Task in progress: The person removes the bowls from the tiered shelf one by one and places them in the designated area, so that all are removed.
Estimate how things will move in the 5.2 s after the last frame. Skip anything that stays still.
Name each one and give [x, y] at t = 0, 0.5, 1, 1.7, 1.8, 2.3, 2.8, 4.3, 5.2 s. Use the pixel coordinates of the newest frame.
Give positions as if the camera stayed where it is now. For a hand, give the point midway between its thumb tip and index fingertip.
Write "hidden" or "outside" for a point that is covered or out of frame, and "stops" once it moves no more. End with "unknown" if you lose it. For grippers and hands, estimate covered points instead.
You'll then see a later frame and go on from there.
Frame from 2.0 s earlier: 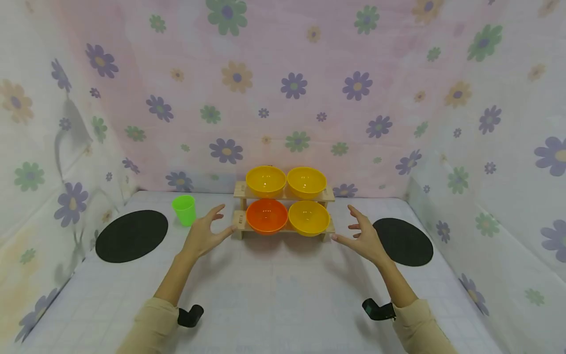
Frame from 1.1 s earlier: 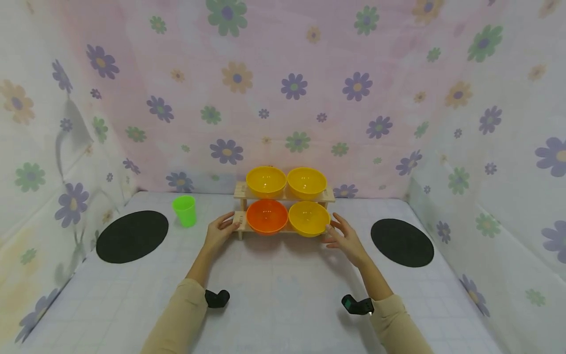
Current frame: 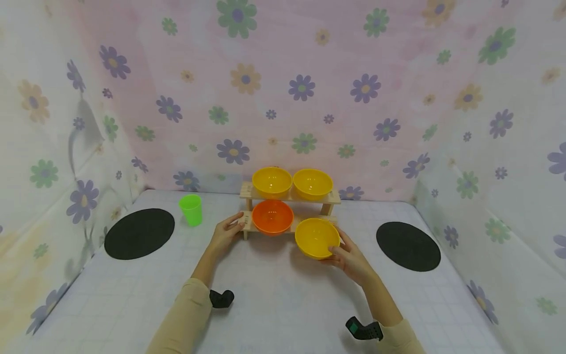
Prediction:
yellow plastic bowl: [317, 238] [298, 260] [269, 268] [254, 272] [252, 273] stops
right hand: [336, 237] [316, 258] [287, 265] [271, 268] [270, 269] [267, 268] [280, 261] [292, 216] [292, 219]

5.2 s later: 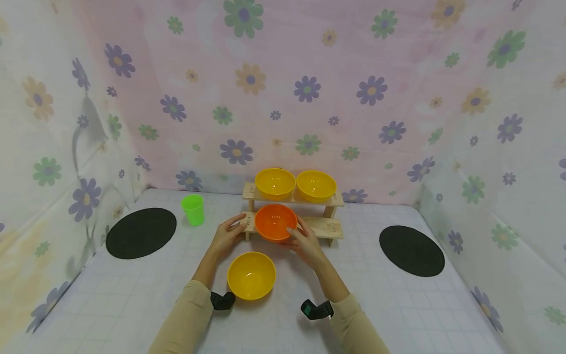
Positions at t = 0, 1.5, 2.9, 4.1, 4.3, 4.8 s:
orange plastic bowl: [276, 222] [288, 246] [300, 266] [300, 277] stops
right hand: [295, 221] [307, 242] [319, 264] [318, 273] [320, 271] [332, 240]

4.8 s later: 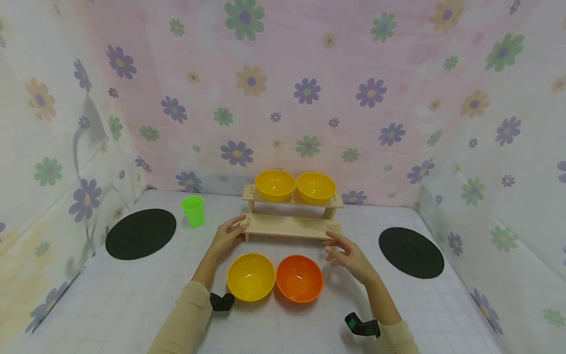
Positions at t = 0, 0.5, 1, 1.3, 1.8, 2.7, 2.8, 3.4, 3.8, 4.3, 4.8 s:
yellow plastic bowl: [316, 188] [316, 188] [316, 188] [316, 188] [316, 188] [318, 191] [318, 192] [318, 203] [320, 211] [324, 223] [330, 235]
right hand: [331, 241] [339, 208] [342, 194] [340, 192] [335, 189] [335, 190] [335, 191] [337, 200] [341, 209] [345, 220] [350, 232]

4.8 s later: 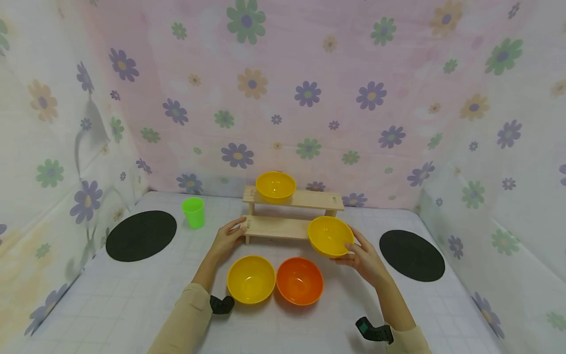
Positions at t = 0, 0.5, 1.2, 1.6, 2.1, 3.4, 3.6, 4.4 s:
yellow plastic bowl: [331, 237] [337, 250] [343, 265] [345, 270] [345, 276] [345, 281] stops
right hand: [351, 235] [358, 249] [365, 266] [366, 270] [366, 273] [366, 276] [369, 268] [330, 194]

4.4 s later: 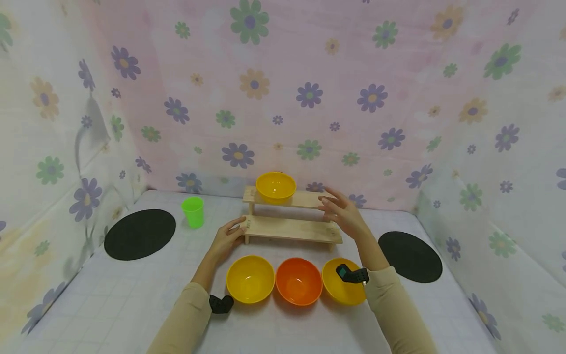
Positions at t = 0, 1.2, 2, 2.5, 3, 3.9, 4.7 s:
yellow plastic bowl: [276, 188] [276, 188] [284, 198] [291, 211] [302, 223] [332, 237] [369, 256]
right hand: [330, 195] [295, 186] [303, 194] [310, 205] [320, 216] [351, 231] [389, 252]

